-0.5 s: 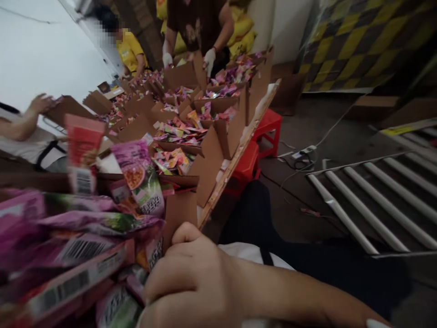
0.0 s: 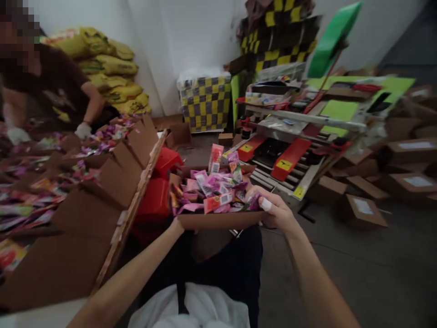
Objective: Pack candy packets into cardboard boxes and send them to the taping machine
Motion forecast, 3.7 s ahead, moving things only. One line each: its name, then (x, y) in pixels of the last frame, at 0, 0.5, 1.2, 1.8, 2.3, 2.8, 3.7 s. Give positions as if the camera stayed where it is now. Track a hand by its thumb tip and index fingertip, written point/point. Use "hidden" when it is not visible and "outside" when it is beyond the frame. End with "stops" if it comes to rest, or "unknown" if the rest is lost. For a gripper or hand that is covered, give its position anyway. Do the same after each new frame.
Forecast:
cardboard box of candy packets: (215, 196) (225, 180) (228, 188) (225, 187) (230, 183) (231, 187) (230, 187)
right hand: (261, 199)/(248, 205) (246, 184)/(248, 170) (238, 192)/(233, 182) (241, 177)/(241, 180) (238, 186)/(243, 179) (234, 186)/(239, 176) (226, 185)/(238, 179)

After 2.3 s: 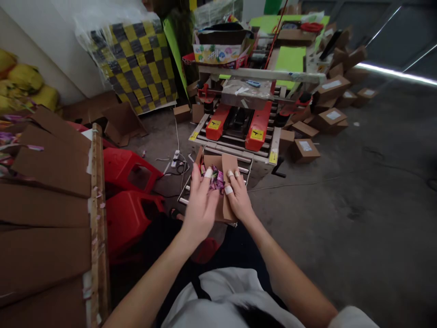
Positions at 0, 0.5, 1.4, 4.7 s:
left hand: (208, 182)/(199, 162) (209, 169)/(210, 160) (211, 172)/(209, 162) (202, 201)/(176, 170)
right hand: (225, 184)/(226, 171) (219, 183)/(220, 168) (211, 186)/(220, 172) (253, 163)/(239, 154)

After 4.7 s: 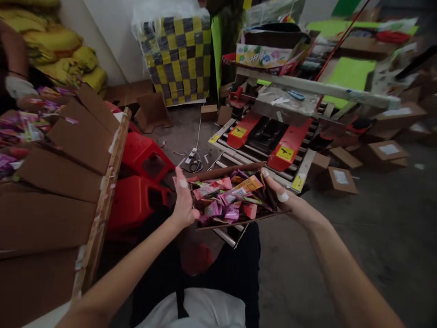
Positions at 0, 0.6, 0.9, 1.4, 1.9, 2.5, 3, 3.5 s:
cardboard box of candy packets: (231, 197) (225, 210) (225, 200) (225, 200) (226, 196) (227, 190) (230, 193) (226, 197)
left hand: (205, 217)/(186, 175) (238, 222)/(246, 196) (228, 184)/(243, 179) (192, 193)/(193, 193) (224, 195)/(225, 197) (221, 159)/(228, 155) (225, 164)/(227, 177) (223, 170)/(230, 178)
right hand: (274, 189)/(259, 172) (265, 204)/(271, 180) (238, 184)/(252, 171) (233, 187)/(250, 174) (229, 188)/(236, 171) (237, 188)/(244, 173) (214, 203)/(207, 194) (225, 183)/(220, 189)

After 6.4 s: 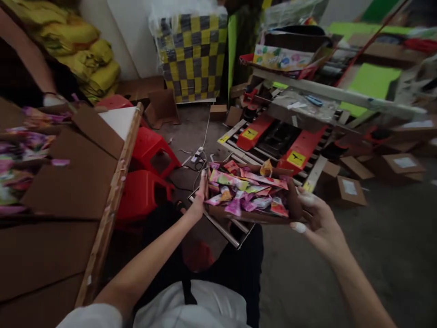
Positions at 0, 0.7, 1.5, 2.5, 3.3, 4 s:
cardboard box of candy packets: (249, 193) (251, 191) (253, 203) (249, 203) (256, 210) (259, 213)
left hand: (206, 193)/(207, 166) (251, 199)/(253, 193) (257, 186)/(262, 176) unknown
right hand: (291, 220)/(296, 197) (266, 190)/(260, 191) (255, 198)/(263, 172) (242, 189)/(249, 178) (245, 194)/(251, 178) (286, 211)/(312, 197)

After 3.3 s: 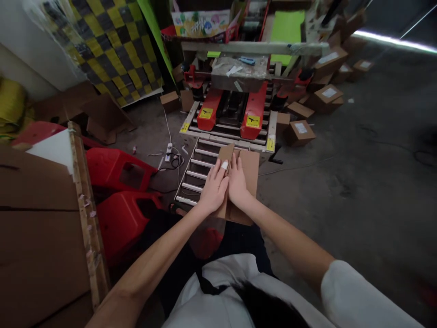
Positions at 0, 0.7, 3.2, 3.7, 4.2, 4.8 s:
cardboard box of candy packets: hidden hidden hidden (219, 185) (220, 180) (218, 176)
left hand: (225, 176)/(225, 161) (238, 189)/(235, 173) unknown
right hand: (222, 174)/(221, 157) (257, 175)/(272, 153) unknown

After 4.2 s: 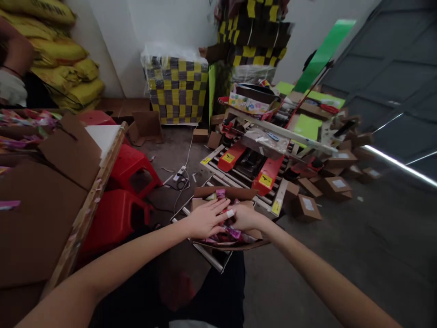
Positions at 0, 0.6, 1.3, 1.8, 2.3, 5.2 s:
left hand: (223, 231)/(232, 211) (231, 224)/(233, 207) (212, 214)/(225, 211) (233, 206)/(238, 198) (234, 211)/(235, 197) (198, 222)/(210, 226)

